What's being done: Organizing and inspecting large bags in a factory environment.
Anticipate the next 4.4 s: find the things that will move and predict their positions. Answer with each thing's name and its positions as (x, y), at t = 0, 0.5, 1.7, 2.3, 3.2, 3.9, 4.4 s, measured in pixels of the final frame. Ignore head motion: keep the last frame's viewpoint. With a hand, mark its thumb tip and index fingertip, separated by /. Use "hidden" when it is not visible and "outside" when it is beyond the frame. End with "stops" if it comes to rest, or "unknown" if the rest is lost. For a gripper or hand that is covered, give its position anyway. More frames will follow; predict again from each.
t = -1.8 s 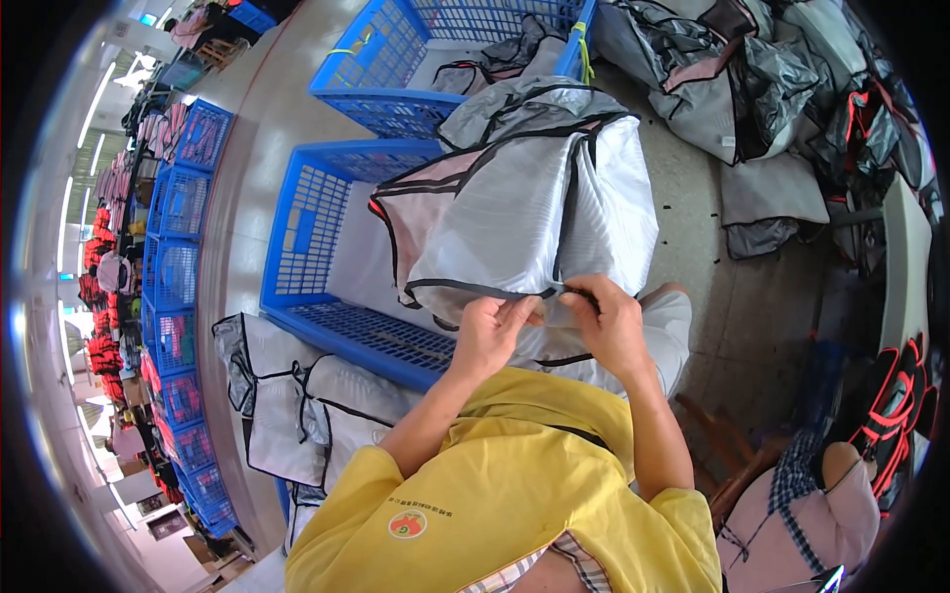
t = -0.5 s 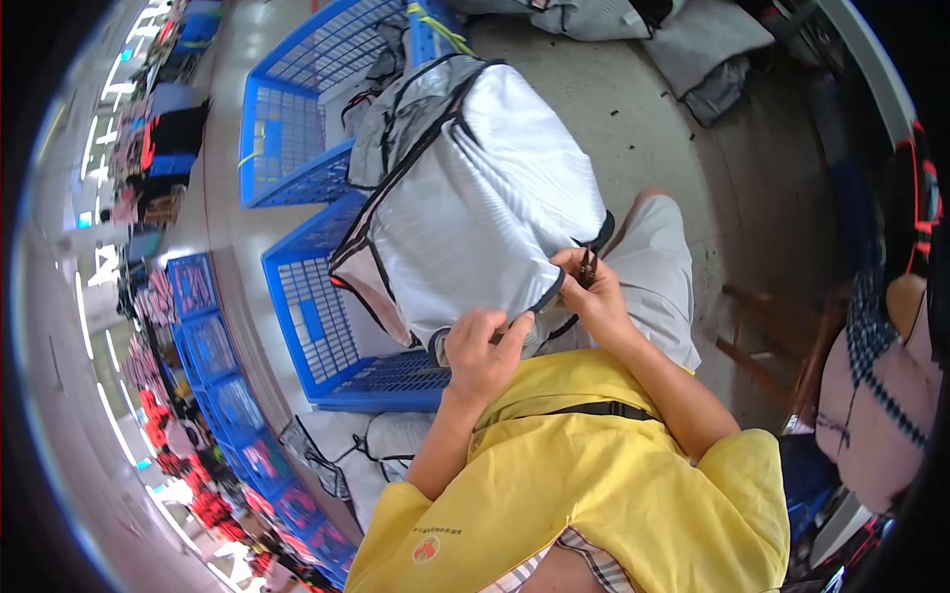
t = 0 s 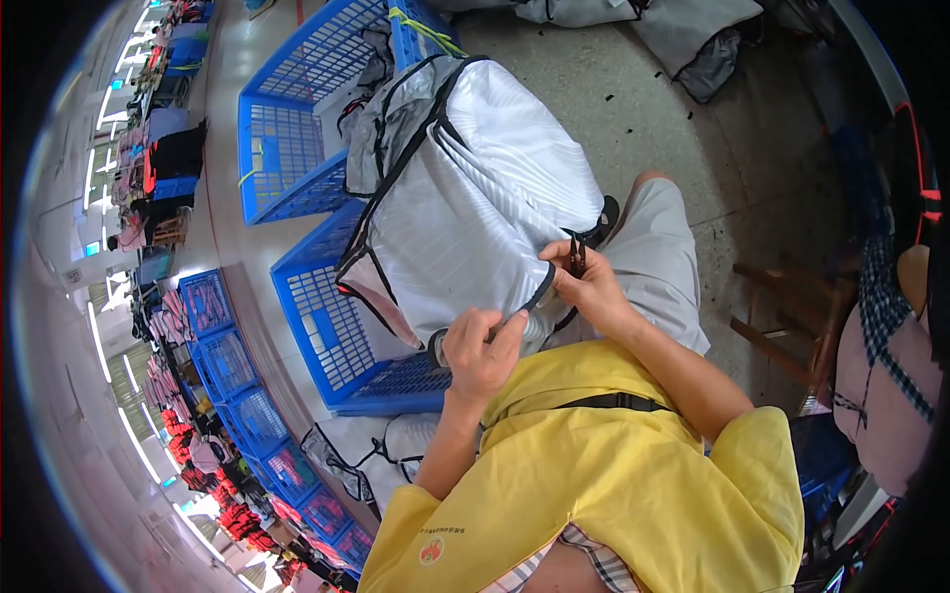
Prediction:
pink and silver bag with black trim: (468, 208) (461, 208) (461, 211) (460, 211) (452, 210) stops
small black thread snips: (577, 258) (580, 284) (565, 290) (562, 291) (573, 301) (554, 297) (558, 295)
left hand: (509, 323)/(523, 315) (508, 322)/(518, 314) (519, 313)/(516, 309) (516, 314)/(512, 310) (501, 305)/(500, 297) stops
right hand: (547, 268)/(542, 260) (553, 291)/(547, 298) (537, 301)/(538, 318) (534, 305)/(535, 319) (538, 303)/(551, 294) (536, 305)/(551, 293) (547, 301)/(560, 294)

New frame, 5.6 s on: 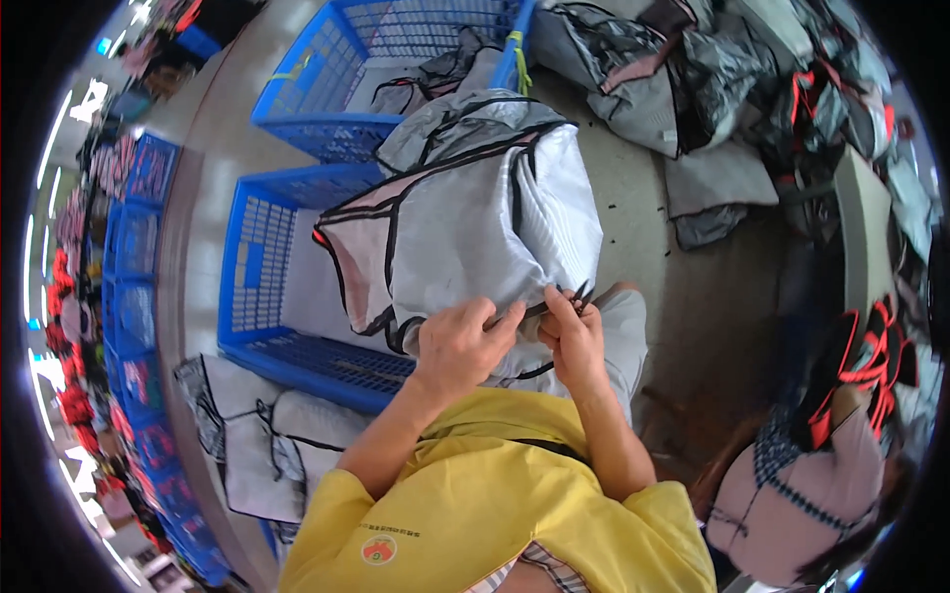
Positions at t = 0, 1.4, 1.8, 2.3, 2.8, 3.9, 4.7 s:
pink and silver bag with black trim: (468, 222) (453, 231) (448, 234) (451, 236) (447, 233) (453, 236) (464, 226)
small black thread snips: (580, 298) (569, 282) (551, 306) (549, 313) (553, 287) hidden (560, 568)
left hand: (503, 326)/(519, 310) (477, 307)/(474, 315) (512, 296)/(518, 302) (515, 303)/(523, 307) (495, 266)/(506, 265) (449, 339)/(445, 333) (485, 348)/(460, 299)
right hand: (550, 291)/(565, 319) (546, 283)/(534, 293) (550, 314)/(560, 296) (544, 319)/(556, 305) (529, 283)/(543, 270) (542, 225)/(555, 240) (707, 483)/(679, 518)

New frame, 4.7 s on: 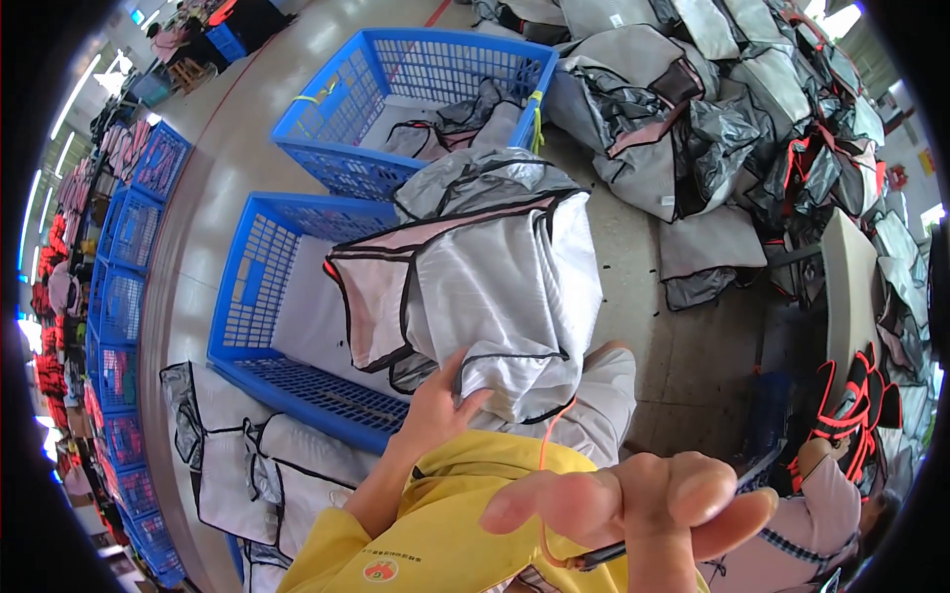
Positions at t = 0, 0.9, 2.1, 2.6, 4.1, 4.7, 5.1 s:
pink and silver bag with black trim: (475, 282) (453, 284) (465, 281) (463, 281) (450, 283) stops
small black thread snips: (600, 557) hidden hidden hidden (467, 331) (497, 323) (483, 309)
left hand: (487, 395)/(466, 349) (464, 380)/(466, 377) (410, 336)/(397, 336) (411, 337)/(418, 339) (450, 340)/(454, 337) (458, 346)/(450, 320) (471, 364)/(470, 347)
right hand: (700, 493)/(693, 492) (500, 357)/(486, 326) (460, 407)/(441, 383) (496, 352)/(483, 317) (469, 340)/(476, 327) (491, 329)/(497, 318) (488, 321)/(494, 307)

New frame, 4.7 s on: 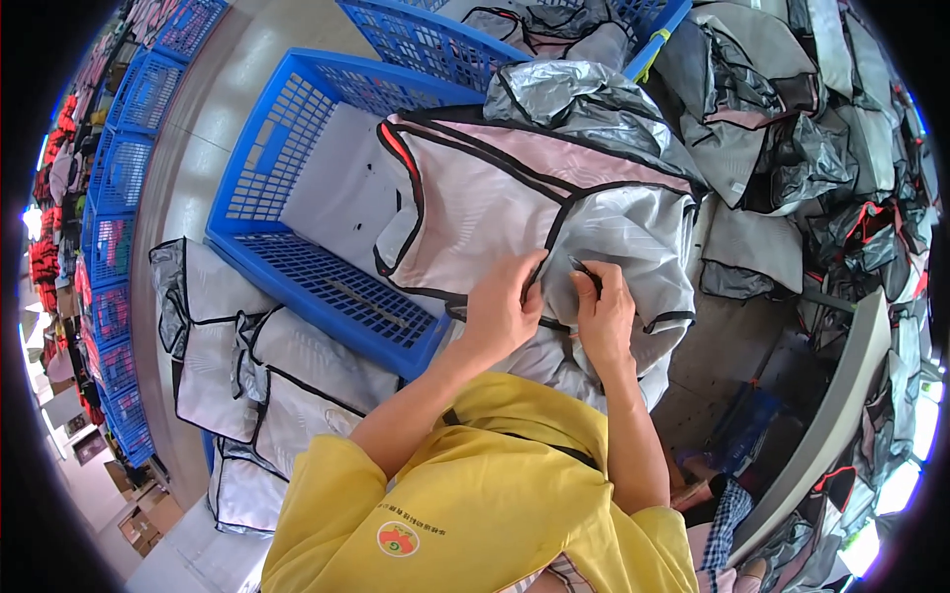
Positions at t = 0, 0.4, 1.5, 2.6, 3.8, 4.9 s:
pink and silver bag with black trim: (546, 208) (550, 206) (542, 211) (527, 203) (584, 205) (574, 236)
small black thread snips: (588, 274) (576, 253) (569, 263) (611, 280) (620, 327) hidden
left hand: (535, 287)/(539, 256) (540, 309)/(546, 290) (541, 319)/(546, 298) (547, 322)/(549, 297) (595, 250)/(572, 223) (533, 377)/(544, 344)
right hand: (578, 278)/(589, 269) (578, 268)/(591, 255) (570, 271)/(581, 264) (603, 284)/(620, 268) (619, 326)/(625, 311) (713, 326)/(703, 320)

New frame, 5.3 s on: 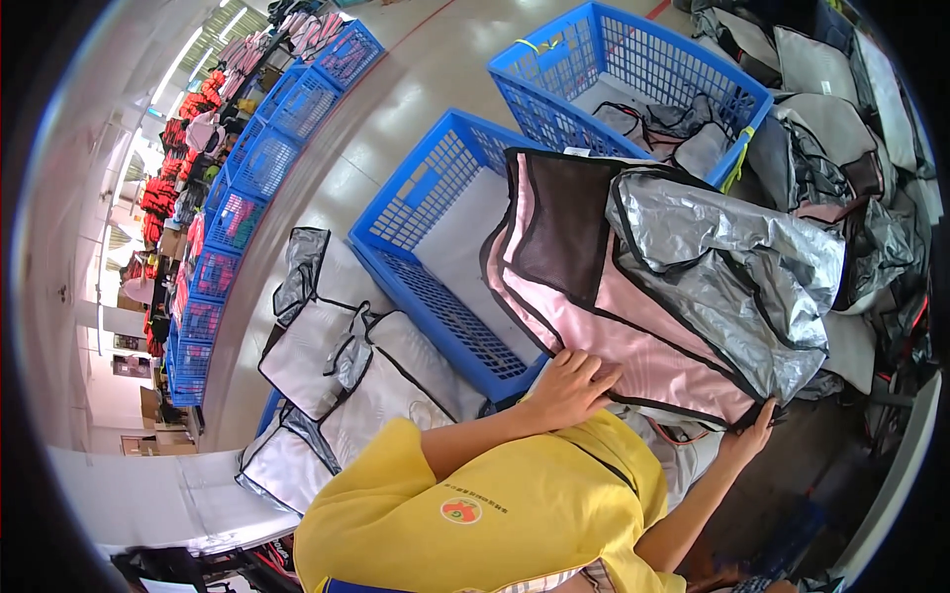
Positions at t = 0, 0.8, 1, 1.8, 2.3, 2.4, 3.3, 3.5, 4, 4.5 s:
pink and silver bag with black trim: (661, 289) (668, 284) (672, 287) (703, 285) (685, 272) (674, 266) (647, 261) (648, 259) (650, 253) (667, 265)
left hand: (607, 401)/(617, 369) (605, 396)/(623, 361) (608, 394)/(625, 362) (715, 268)/(724, 257) (754, 332)/(757, 326) (750, 342)/(752, 334) (709, 350)/(715, 335) (710, 363)/(720, 347) (683, 368)/(690, 357) (621, 258)/(626, 277)
right hand: (777, 399)/(770, 397) (773, 408)/(762, 416) (774, 408)/(765, 413) (762, 389)/(753, 406) (768, 395)/(757, 396) (769, 391)/(757, 391) (768, 405)/(774, 395) (761, 361)/(740, 370) (722, 345)/(715, 358) (715, 363)/(708, 403)

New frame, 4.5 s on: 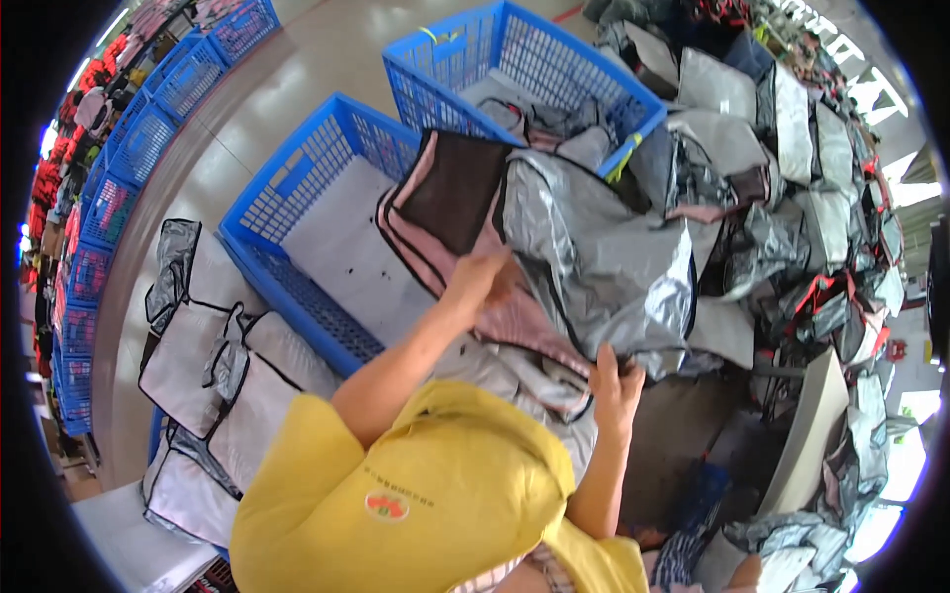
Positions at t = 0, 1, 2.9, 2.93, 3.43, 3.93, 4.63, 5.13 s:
pink and silver bag with black trim: (549, 259) (524, 292) (572, 304) (571, 305) (562, 318) (558, 326) stops
small black thread snips: hidden hidden hidden hidden (651, 374) hidden hidden (653, 403)
left hand: (502, 252)/(506, 271) (411, 307)/(396, 327) (503, 252)/(500, 249) (507, 260)/(504, 257) (504, 366)/(518, 355) (502, 406)/(535, 409) unknown
right hand: (603, 348)/(601, 384) (542, 403)/(540, 401) (601, 417)/(599, 418) (628, 403)/(625, 403) (641, 364)/(648, 358) (652, 432)/(656, 429) (641, 429)/(643, 430) (645, 395)/(645, 389)

